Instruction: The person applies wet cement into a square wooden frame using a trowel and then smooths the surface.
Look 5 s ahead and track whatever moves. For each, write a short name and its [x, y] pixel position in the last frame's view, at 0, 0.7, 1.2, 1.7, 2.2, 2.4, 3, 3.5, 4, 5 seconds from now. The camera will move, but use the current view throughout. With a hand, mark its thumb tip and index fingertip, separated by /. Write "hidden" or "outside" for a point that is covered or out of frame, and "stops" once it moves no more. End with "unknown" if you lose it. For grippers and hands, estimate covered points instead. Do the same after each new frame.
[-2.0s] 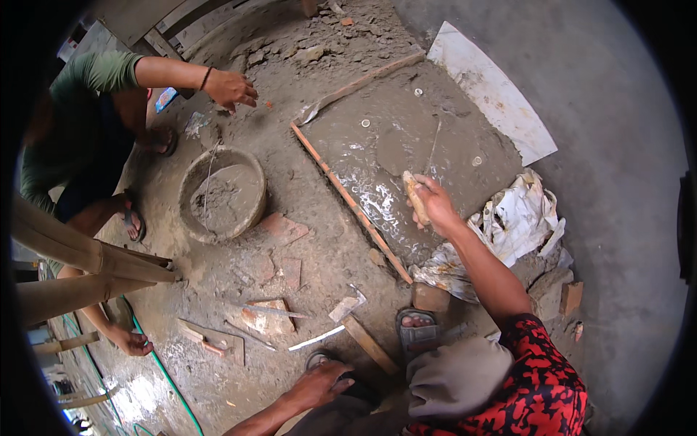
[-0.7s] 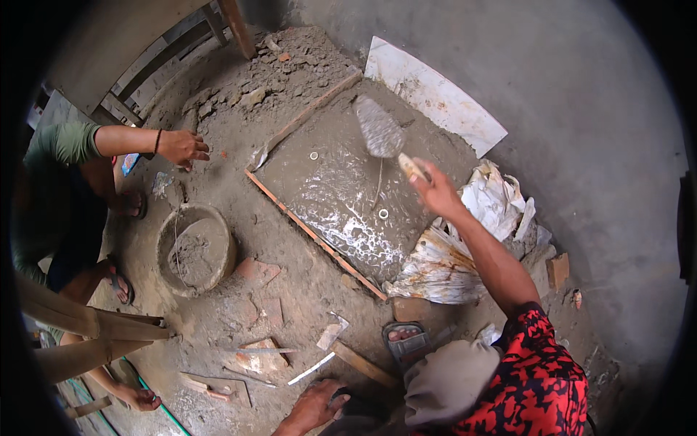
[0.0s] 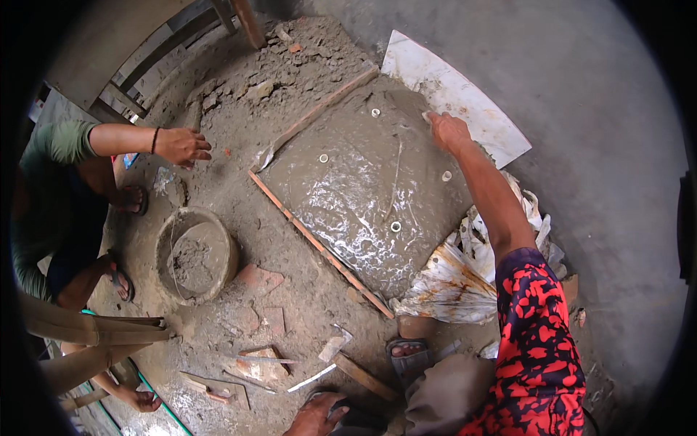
pointed trowel with wooden handle: [418, 111] [429, 78] [379, 164] [281, 326] [274, 362] [274, 360] [269, 356] [266, 341] [273, 330] [287, 338]
left hand: [350, 411]/[346, 396] [333, 403]/[330, 389] [340, 398]/[337, 385] [314, 342]/[323, 335] [304, 370]/[308, 366] [304, 369]/[309, 365] [298, 369]/[306, 367] [297, 367]/[298, 362] [304, 361]/[304, 353] [315, 362]/[321, 357]
right hand: [438, 129]/[431, 118] [448, 115]/[448, 97] [405, 206]/[403, 193] [344, 337]/[336, 315] [480, 110]/[478, 91] [480, 113]/[479, 92] [459, 88]/[464, 85] [430, 70]/[441, 69] [431, 69]/[445, 72] [476, 185]/[471, 168]

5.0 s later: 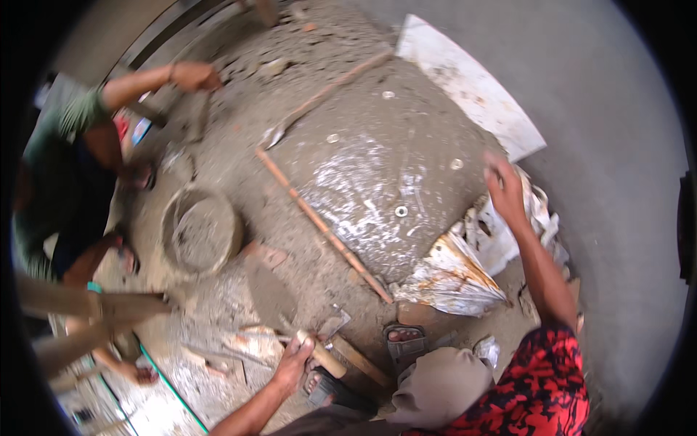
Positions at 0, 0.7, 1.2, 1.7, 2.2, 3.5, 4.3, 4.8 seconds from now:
pointed trowel with wooden handle: [283, 316] [317, 312] [318, 305] [330, 297] [315, 257] [201, 206] [213, 258] [202, 260]
round cement bucket with wire handle: [202, 231] [202, 231] [202, 231] [202, 231] [208, 217] [223, 226] [211, 243] [207, 241]
left hand: [309, 341]/[315, 337] [341, 360]/[345, 343] [261, 357]/[253, 341] [200, 251]/[166, 240] [179, 249]/[180, 248] [203, 276]/[192, 262] [193, 292]/[185, 281] [195, 290]/[189, 281]
right hand: [482, 176]/[478, 158] [346, 347]/[336, 317] [346, 335]/[344, 308] [352, 334]/[352, 306] [358, 308]/[355, 273] [229, 193]/[226, 186] [234, 265]/[243, 258] [231, 275]/[229, 261]

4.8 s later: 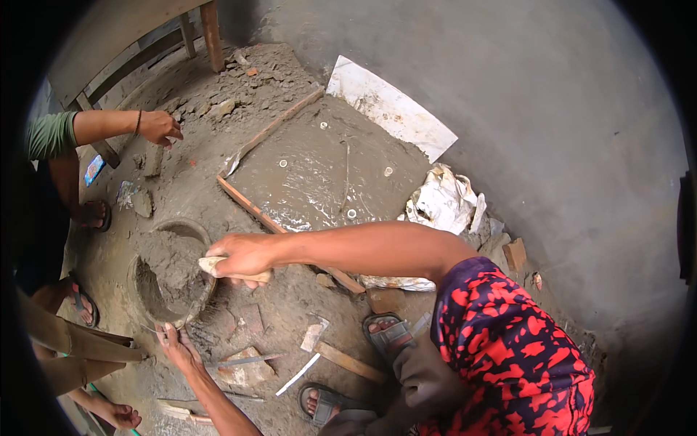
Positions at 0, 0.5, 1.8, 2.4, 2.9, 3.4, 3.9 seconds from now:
pointed trowel with wooden handle: [187, 265] [381, 221] [426, 150] [429, 154] [399, 140] [342, 110] [378, 133]
right hand: [221, 273]/[214, 267] [415, 247]/[401, 234] [447, 171]/[441, 160] [445, 172]/[443, 161] [410, 156]/[412, 147] [349, 118]/[350, 120] [393, 139]/[396, 146]

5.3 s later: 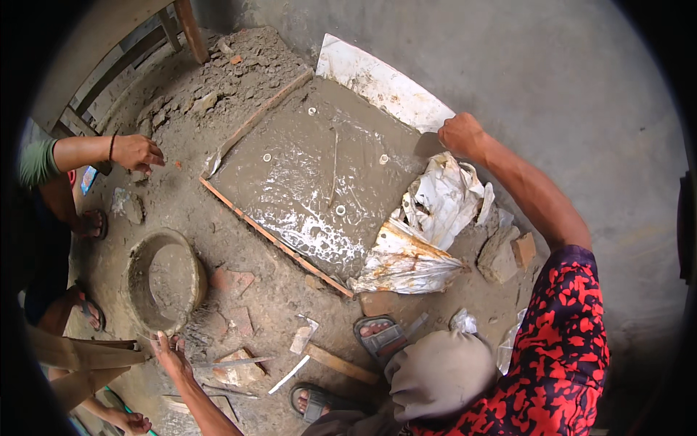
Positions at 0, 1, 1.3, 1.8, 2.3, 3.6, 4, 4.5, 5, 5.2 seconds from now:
pointed trowel with wooden handle: [432, 143] [357, 121] [337, 99] [337, 92] [327, 92] [306, 108] [274, 143] [300, 126] [295, 122] [298, 126]
right hand: [451, 141]/[453, 141] [371, 133]/[371, 128] [352, 107]/[350, 104] [348, 95]/[348, 97] [351, 90]/[345, 88] [322, 111]/[319, 117] [296, 138]/[300, 148] [322, 127]/[319, 129] [315, 121]/[321, 126] [316, 123]/[321, 128]

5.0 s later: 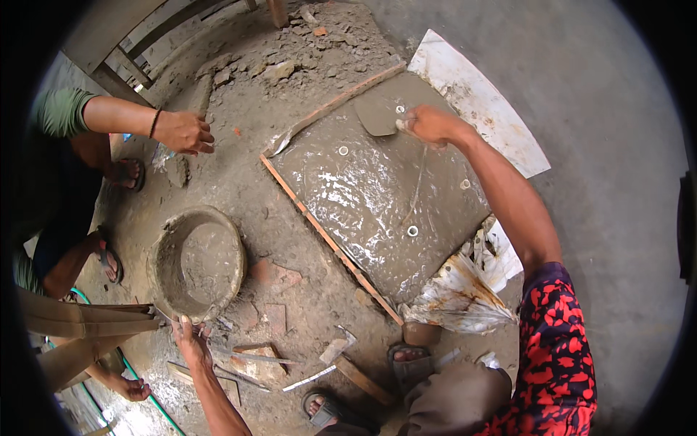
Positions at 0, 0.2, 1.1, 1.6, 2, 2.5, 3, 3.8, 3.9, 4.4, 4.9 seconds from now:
pointed trowel with wooden handle: [384, 121] [387, 127] [383, 138] [395, 161] [448, 109] [441, 116] [432, 121] [454, 129] [453, 128] [468, 149] [477, 143]
right hand: [407, 127]/[411, 133] [409, 130]/[411, 135] [406, 151]/[401, 144] [416, 180]/[414, 165] [461, 137]/[462, 122] [459, 143]/[458, 130] [452, 139]/[450, 124] [465, 149]/[467, 135] [469, 157]/[472, 143] [479, 174]/[481, 159] [487, 176]/[490, 164]

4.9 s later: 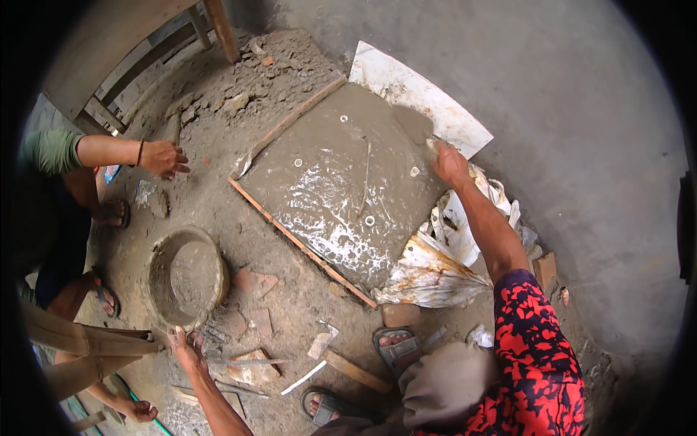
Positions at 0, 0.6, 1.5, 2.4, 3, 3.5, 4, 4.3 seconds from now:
pointed trowel with wooden handle: [420, 132] [407, 125] [238, 357] [236, 391] [239, 378] [239, 386] [239, 382] [255, 369]
left hand: [178, 327]/[170, 323] [176, 327]/[169, 324] [260, 350]/[294, 325] [262, 386]/[276, 359] [271, 379]/[284, 354] [273, 386]/[283, 361] [280, 377]/[288, 353] [298, 370]/[299, 346]
right hand: [435, 159]/[437, 148] [420, 139]/[421, 130] [302, 366]/[284, 343] outside outside outside [335, 418]/[299, 394] [324, 385]/[308, 357]

